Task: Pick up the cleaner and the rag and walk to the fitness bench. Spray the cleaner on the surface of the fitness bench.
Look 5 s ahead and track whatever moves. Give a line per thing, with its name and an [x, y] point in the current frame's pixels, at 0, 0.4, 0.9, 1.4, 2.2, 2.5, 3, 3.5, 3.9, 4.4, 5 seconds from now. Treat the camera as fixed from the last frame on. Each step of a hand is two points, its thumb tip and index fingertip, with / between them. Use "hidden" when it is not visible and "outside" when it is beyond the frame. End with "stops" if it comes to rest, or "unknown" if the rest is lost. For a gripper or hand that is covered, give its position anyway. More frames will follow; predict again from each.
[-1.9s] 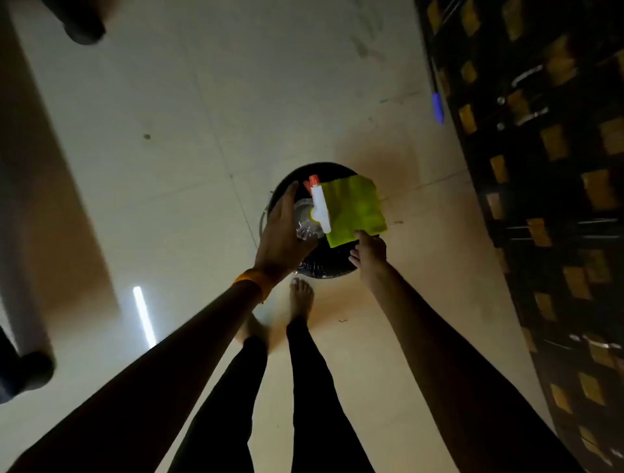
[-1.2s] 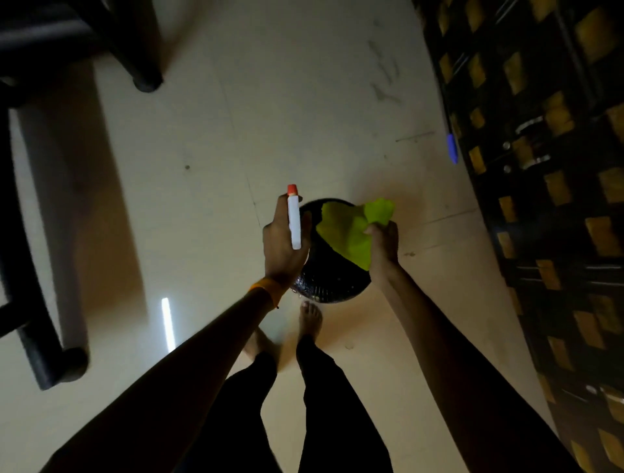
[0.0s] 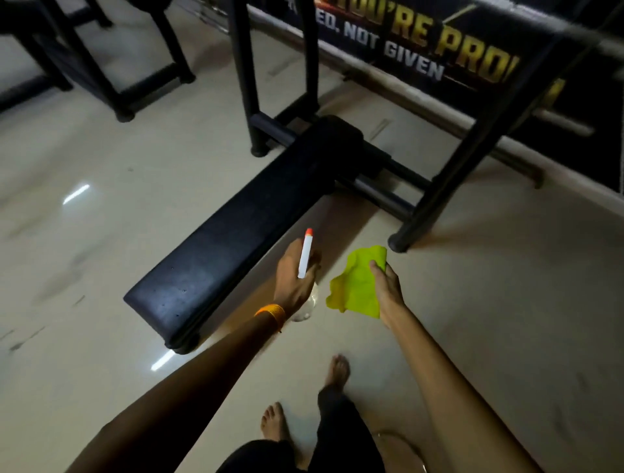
clear spray bottle with white and red nozzle: [305, 274] [288, 205] [256, 185] [259, 199] [245, 229] [233, 263] [238, 280] [248, 272] [257, 262] [263, 252] [252, 203]
lime green rag: [358, 283] [328, 199] [288, 182] [271, 187] [270, 183] [270, 183] [270, 183] [270, 183] [270, 183] [270, 183] [273, 190]
left hand: [317, 257]/[315, 252] [292, 177]/[290, 184] [252, 160]/[253, 168] [250, 179]/[253, 185] [228, 215]/[229, 219] [210, 254]/[219, 259] [211, 272]/[226, 277] [223, 257]/[237, 264] [236, 245]/[246, 253] [246, 233]/[257, 242] [240, 186]/[243, 192]
right hand: [367, 263]/[365, 261] [330, 178]/[328, 181] [287, 176]/[285, 171] [280, 182]/[273, 176] [236, 234]/[222, 229] [227, 260]/[207, 253] [228, 260]/[208, 252] [234, 251]/[215, 240] [243, 239]/[225, 227] [254, 221]/[239, 209] [274, 182]/[274, 174]

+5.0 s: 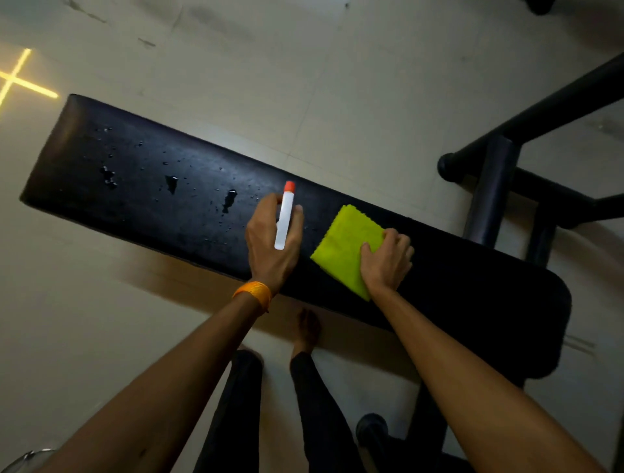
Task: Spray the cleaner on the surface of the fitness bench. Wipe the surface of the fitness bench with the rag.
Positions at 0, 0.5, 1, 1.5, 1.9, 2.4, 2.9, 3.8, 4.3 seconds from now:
clear spray bottle with white and red nozzle: [280, 238] [311, 221] [322, 227] stops
lime green rag: [349, 250] [357, 242] [329, 264] [191, 244] [174, 235] [158, 202] [169, 151] [174, 190] [178, 174]
left hand: [295, 205]/[291, 215] [332, 189]/[322, 181] [294, 273]/[292, 251] [181, 242]/[184, 232] [176, 244]/[164, 225] [137, 189]/[132, 201] [118, 123]/[124, 122] [102, 163]/[101, 131] [103, 163]/[101, 131]
right hand: [364, 245]/[383, 238] [377, 243]/[384, 242] [345, 246]/[365, 245] [182, 250]/[202, 221] [175, 202]/[184, 206] [183, 189]/[176, 189] [191, 152]/[191, 154] [149, 192]/[162, 162] [162, 140]/[178, 120]

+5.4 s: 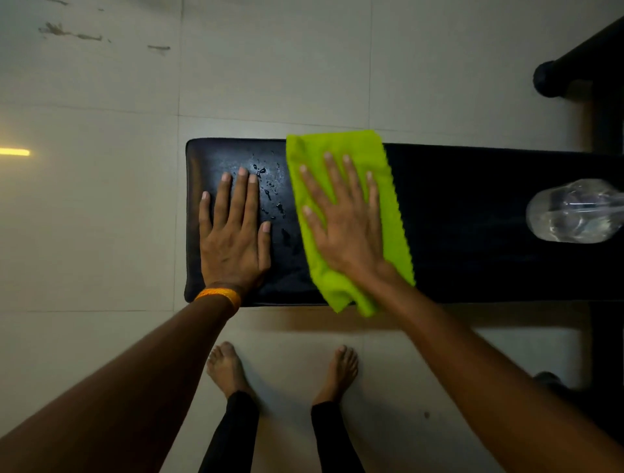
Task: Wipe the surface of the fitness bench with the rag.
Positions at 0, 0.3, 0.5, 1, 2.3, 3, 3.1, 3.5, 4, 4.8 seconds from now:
lime green rag: [348, 218] [340, 254] [392, 229] [364, 205] [328, 225] [342, 240] [346, 234] [341, 228] [312, 233] [278, 235]
left hand: [263, 220]/[246, 177] [263, 220]/[246, 177] [264, 219]/[245, 177] [264, 219]/[245, 175] [263, 221]/[246, 178] [263, 219]/[246, 178] [263, 220]/[246, 179] [263, 220]/[247, 177] [248, 215]/[240, 181] [310, 233]/[295, 186]
right hand: [310, 203]/[313, 165] [299, 246]/[309, 207] [367, 206]/[388, 174] [324, 173]/[344, 139] [287, 222]/[289, 182] [307, 256]/[322, 218] [314, 245]/[315, 207] [308, 216]/[304, 177] [275, 243]/[276, 202] [339, 201]/[357, 166]

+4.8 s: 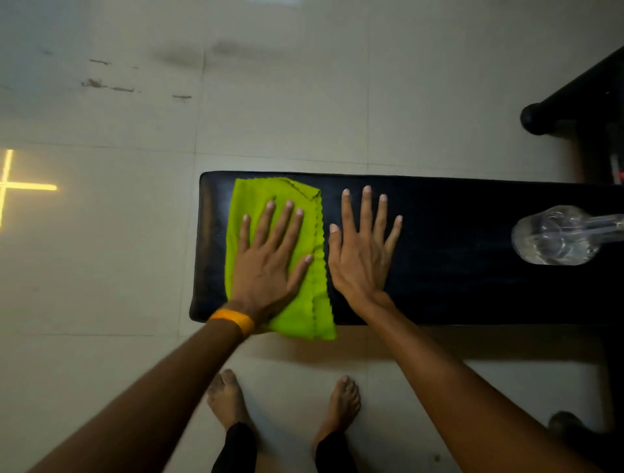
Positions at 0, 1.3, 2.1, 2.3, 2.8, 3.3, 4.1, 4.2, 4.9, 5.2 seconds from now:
lime green rag: [279, 256] [313, 267] [348, 262] [351, 250] [373, 262] [440, 250] [465, 275] [458, 270] [450, 262] [453, 262]
left hand: [309, 254]/[295, 212] [349, 279]/[346, 236] [387, 266]/[380, 225] [388, 221]/[376, 181] [357, 240]/[347, 201] [318, 233]/[308, 193] [322, 234]/[308, 193] [347, 236]/[334, 192] [374, 245]/[368, 200] [375, 245]/[369, 200]
right hand: [336, 226]/[351, 195] [381, 243]/[398, 213] [416, 244]/[428, 214] [422, 244]/[434, 212] [401, 248]/[415, 215] [421, 222]/[453, 201] [435, 270]/[459, 243] [422, 261]/[438, 228] [411, 254]/[429, 220] [421, 238]/[445, 210]

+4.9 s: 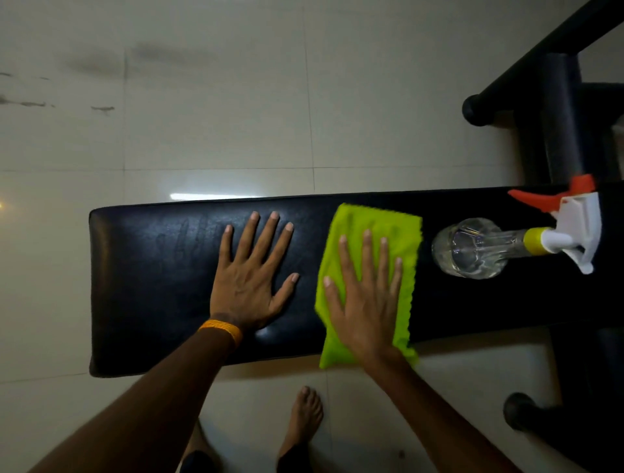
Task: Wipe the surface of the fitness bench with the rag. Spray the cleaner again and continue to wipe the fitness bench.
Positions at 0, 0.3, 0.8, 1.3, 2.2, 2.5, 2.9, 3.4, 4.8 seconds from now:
clear spray bottle with white and red nozzle: [507, 245] [507, 245] [507, 245] [507, 245] [507, 245] [507, 245] [507, 245] [507, 245] [510, 266]
lime green rag: [370, 283] [373, 283] [301, 300] [216, 290] [321, 284] [328, 292] [349, 283] [374, 278] [374, 275]
left hand: [293, 271]/[284, 224] [294, 271]/[284, 224] [202, 274]/[180, 233] [143, 288]/[135, 248] [211, 277]/[197, 235] [256, 267]/[242, 226] [255, 268]/[241, 225] [255, 269]/[241, 225] [418, 269]/[396, 231]
right hand: [331, 278]/[348, 240] [340, 260]/[363, 228] [260, 310]/[273, 271] [161, 295]/[157, 255] [296, 269]/[309, 232] [302, 286]/[315, 246] [327, 288]/[323, 249] [357, 264]/[367, 228] [545, 235]/[546, 218]

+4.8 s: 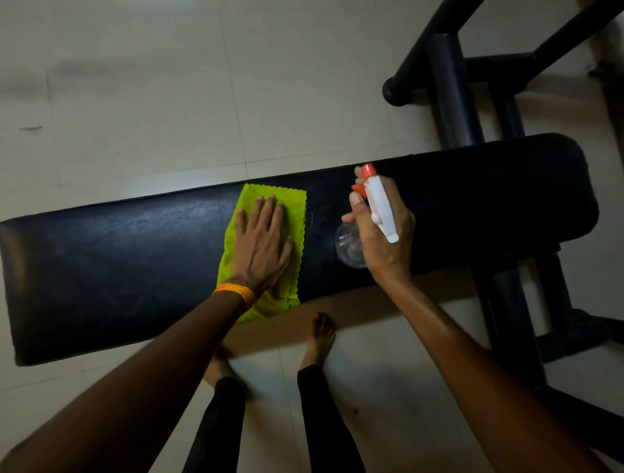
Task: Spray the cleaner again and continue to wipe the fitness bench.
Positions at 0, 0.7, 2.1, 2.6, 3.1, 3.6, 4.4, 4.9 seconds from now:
clear spray bottle with white and red nozzle: [368, 226] [385, 301] [496, 268] [439, 261] [253, 244] [154, 226] [146, 231] [146, 231]
lime green rag: [263, 250] [257, 250] [260, 246] [260, 246] [260, 246] [260, 246] [270, 270] [426, 223]
left hand: [291, 239]/[279, 209] [317, 248]/[302, 213] [439, 223]/[422, 183] [397, 227]/[386, 195] [190, 250]/[173, 216] [128, 286]/[100, 253] [238, 286]/[230, 281] [348, 204]/[355, 203]
right hand: [355, 196]/[359, 183] [379, 260]/[381, 275] [516, 225]/[512, 234] [450, 216]/[442, 224] [225, 207]/[234, 197] [96, 223]/[114, 177] [273, 224]/[274, 222] [464, 215]/[472, 214]

